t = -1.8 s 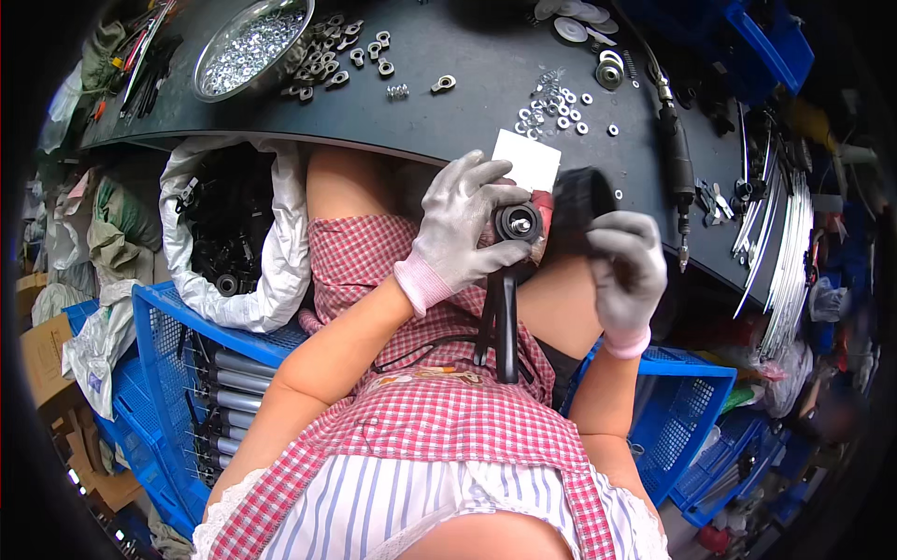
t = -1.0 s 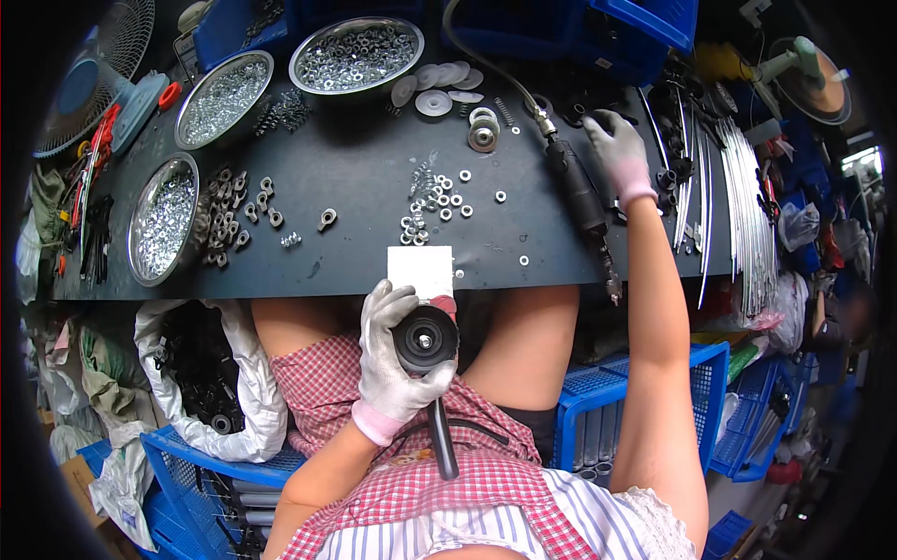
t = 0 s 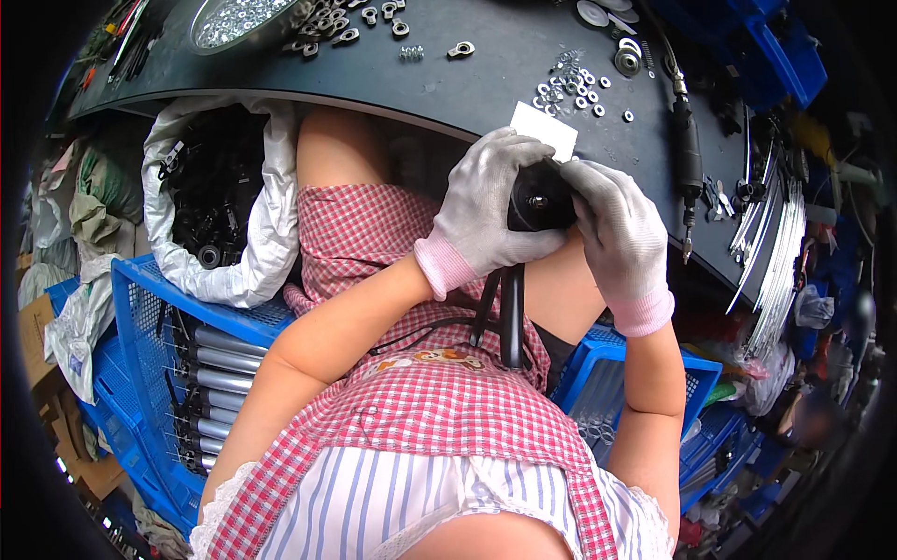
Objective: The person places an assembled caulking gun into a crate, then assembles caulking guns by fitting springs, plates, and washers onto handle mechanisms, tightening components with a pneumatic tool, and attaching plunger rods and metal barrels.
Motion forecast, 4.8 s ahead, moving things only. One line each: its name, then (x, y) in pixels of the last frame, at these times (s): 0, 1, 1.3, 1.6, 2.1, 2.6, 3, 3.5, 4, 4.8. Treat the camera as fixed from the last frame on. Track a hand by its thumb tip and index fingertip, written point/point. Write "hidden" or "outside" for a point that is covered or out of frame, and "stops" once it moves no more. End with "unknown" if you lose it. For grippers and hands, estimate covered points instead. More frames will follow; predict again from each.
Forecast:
black four-hole retaining nut: (547, 196) (542, 195) (545, 191) (531, 207) (538, 203) (533, 204) (536, 203) (538, 204) (540, 197) (539, 194)
black pneumatic driver: (687, 151) (687, 151) (687, 151) (685, 132) (769, 231) (711, 200) (718, 196) (715, 149) (703, 166) (701, 154)
left hand: (550, 234)/(545, 151) (547, 237)/(545, 153) (556, 238)/(552, 151) (534, 249)/(526, 156) (556, 246)/(534, 156) (557, 250)/(538, 157) (554, 247)/(540, 157) (548, 244)/(544, 153) (557, 235)/(546, 154) (561, 236)/(543, 153)
right hand: (583, 213)/(570, 166) (553, 254)/(536, 203) (567, 247)/(542, 199) (671, 154)/(705, 130) (785, 228)/(771, 184) (748, 198)/(745, 134) (768, 226)/(765, 115) (747, 207)/(733, 51) (662, 179)/(662, 95) (693, 153)/(676, 52)

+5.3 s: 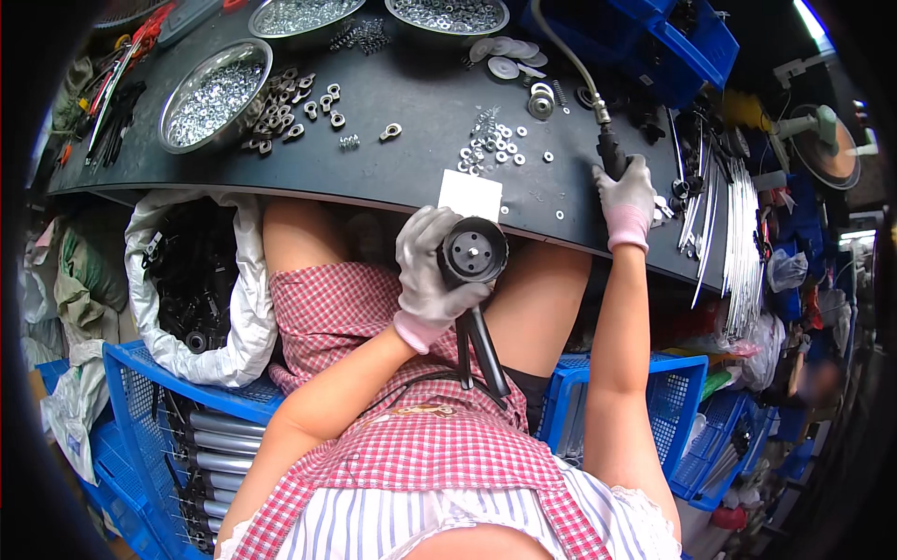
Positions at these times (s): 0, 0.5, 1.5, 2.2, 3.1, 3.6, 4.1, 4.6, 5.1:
small silver nut: (548, 157) (548, 157) (524, 159) (486, 246) (491, 244) (489, 244) (489, 247) (470, 246) (472, 259)
steel plunger rod: (472, 252) (475, 243) (483, 245) hidden (491, 244) (490, 245) (490, 246) (473, 245) (475, 258)
left hand: (482, 279)/(439, 222) (443, 277)/(449, 267) (480, 266)/(473, 222) (490, 273)/(480, 231) (492, 270)/(475, 240) (493, 266)/(478, 238) (498, 275)/(474, 217) (497, 287)/(451, 198) (482, 270)/(465, 252)
right hand: (598, 167)/(627, 166) (459, 310)/(446, 299) (516, 166)/(526, 161) (497, 253)/(480, 230) (482, 265)/(488, 223) (520, 273)/(505, 236) (572, 253)/(500, 228) (548, 278)/(493, 231) (552, 114)/(553, 99)

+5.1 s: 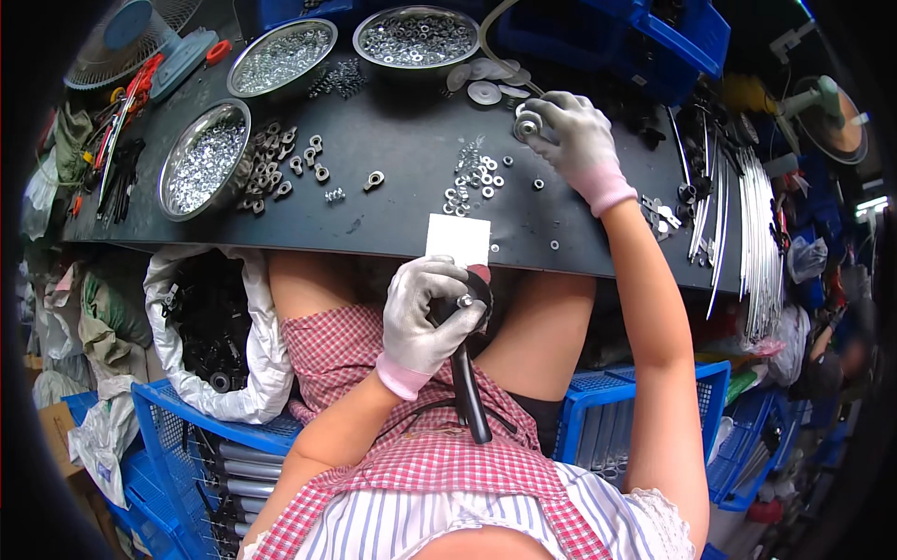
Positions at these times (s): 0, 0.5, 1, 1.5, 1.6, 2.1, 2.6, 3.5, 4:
black cup-shaped barrel socket: (467, 298) (468, 298) (470, 294) (453, 307) (449, 303) (460, 310) (452, 307) (461, 304) (463, 304)
large metal washer: (527, 127) (533, 126) (538, 133) (466, 293) (465, 293) (475, 299) hidden hidden hidden
white plastic piston disc: hidden hidden (470, 101) (470, 101) (470, 101) (485, 87) (459, 296) (463, 297) (453, 301)
small silver nut: hidden hidden hidden hidden hidden hidden (517, 191) (493, 214) (466, 296)
steel plunger rod: (465, 300) (473, 292) (478, 283) (480, 290) (480, 291) (482, 298) (478, 289) (484, 293) hidden
left hand: (474, 310)/(455, 295) (472, 301)/(465, 290) (476, 296)/(468, 285) (492, 332)/(464, 251) (490, 334)/(465, 255) (486, 318)/(483, 280) (496, 324)/(471, 247) (501, 318)/(473, 264) (511, 318)/(474, 266)
right hand: (539, 134)/(538, 118) (533, 132)/(533, 117) (544, 140)/(552, 128) (501, 313)/(484, 297) (501, 310)/(482, 292) (501, 100)/(492, 88) (527, 305)/(502, 297) (501, 224)/(501, 208) (503, 298)/(493, 280)

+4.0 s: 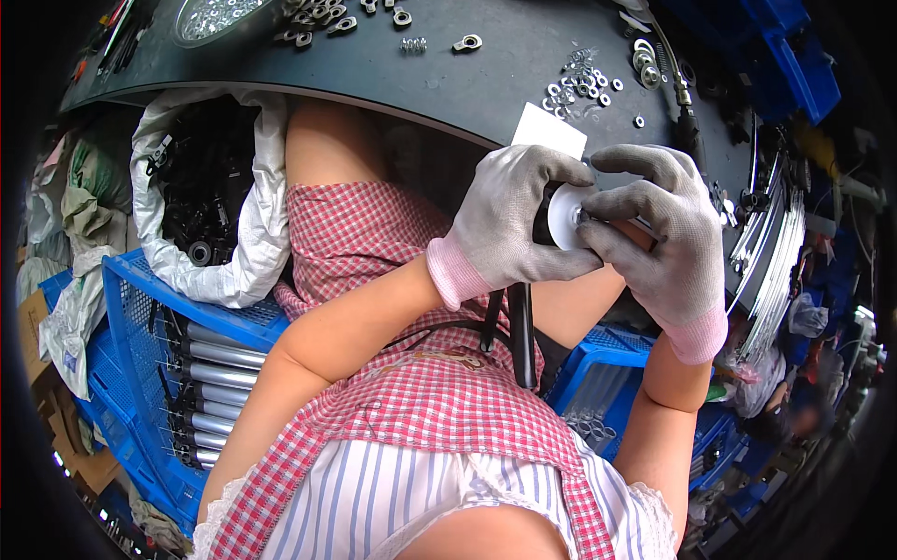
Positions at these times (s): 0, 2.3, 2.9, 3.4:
black caulking gun handle: (519, 301) (733, 382) (714, 343) (667, 345)
black cup-shaped barrel socket: (547, 220) (765, 391) (754, 339) (716, 328)
white plastic piston disc: (572, 218) (782, 425) (804, 373) (801, 404)
steel plunger rod: hidden (665, 351) (672, 338) (669, 316)
left hand: (593, 255)/(578, 183) (516, 307)/(495, 320) (486, 367)/(493, 362) (479, 295)/(490, 240)
right hand: (600, 231)/(602, 207) (714, 375)/(707, 381) (688, 345)/(691, 357) (619, 342)/(644, 349)

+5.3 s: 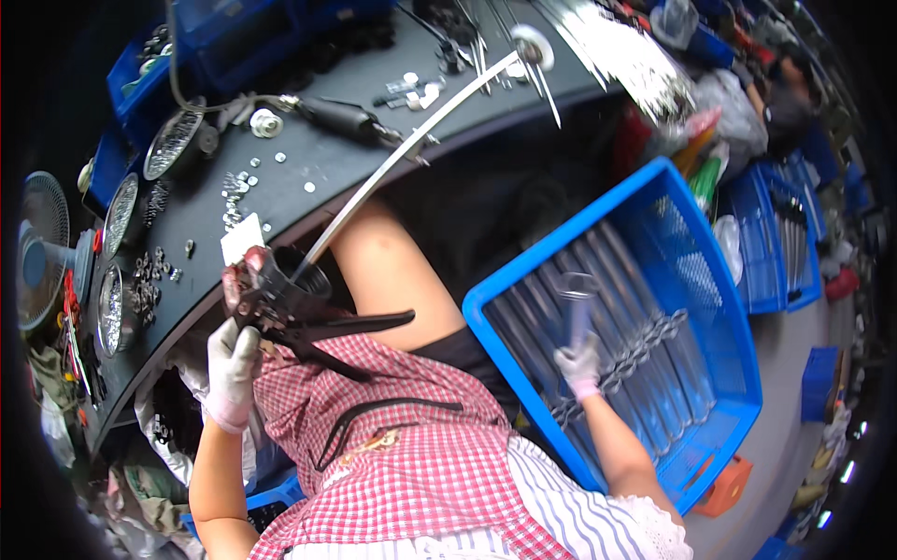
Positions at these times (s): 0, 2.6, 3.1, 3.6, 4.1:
black caulking gun handle: (280, 325) (125, 469) (163, 515) (193, 443) (187, 433)
black cup-shaped barrel socket: (297, 277) (100, 444) (139, 499) (164, 417) (179, 396)
steel plunger rod: (385, 168) (193, 499) hidden hidden hidden
aluminium barrel tube: (579, 315) hidden hidden (192, 215) (293, 275)
black ribbed end cap: hidden hidden hidden (519, 219) (473, 144)
left hand: (251, 323)/(260, 327) (101, 453)/(94, 439) (126, 501)/(126, 493) (174, 416)/(146, 390) (204, 403)/(175, 364)
right hand: (559, 350)/(580, 333) (522, 241)/(525, 240) (519, 246)/(510, 231) (515, 213)/(503, 211) (429, 147)/(410, 127)

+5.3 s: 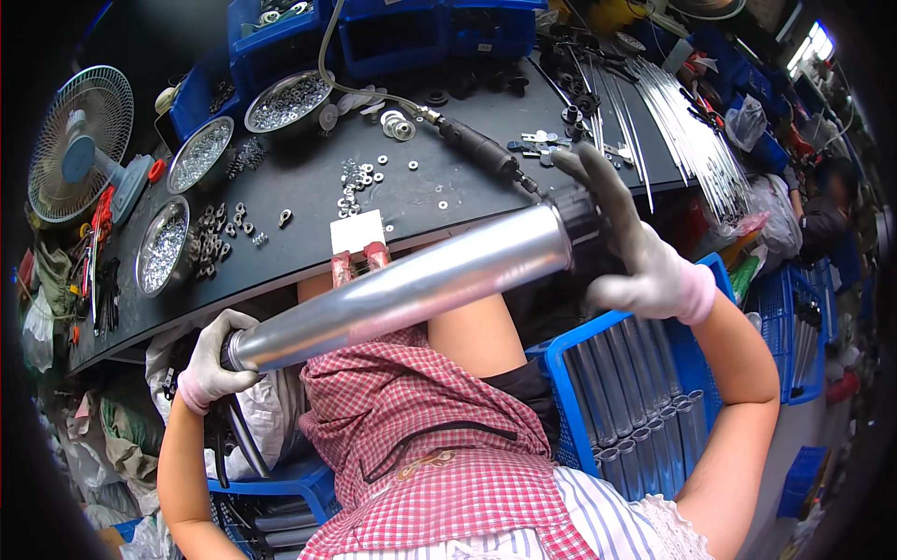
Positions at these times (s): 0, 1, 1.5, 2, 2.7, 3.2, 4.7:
black caulking gun handle: (217, 406) (225, 384) (191, 522) outside outside outside hidden
black cup-shaped barrel socket: (231, 351) (224, 342) (142, 485) outside outside outside hidden
aluminium barrel tube: (406, 288) (352, 325) (176, 331) outside outside outside hidden
black ribbed end cap: (582, 228) (544, 346) (405, 363) (294, 527) outside (401, 547) hidden
left hand: (255, 380)/(251, 331) (253, 375)/(235, 301) (180, 488)/(116, 466) outside outside outside (174, 408)/(164, 404)
right hand: (588, 267)/(567, 173) (595, 274)/(566, 215) (448, 128)/(393, 128) (313, 532)/(272, 550) (324, 492)/(298, 508) (324, 474)/(301, 487) (242, 427)/(231, 407)

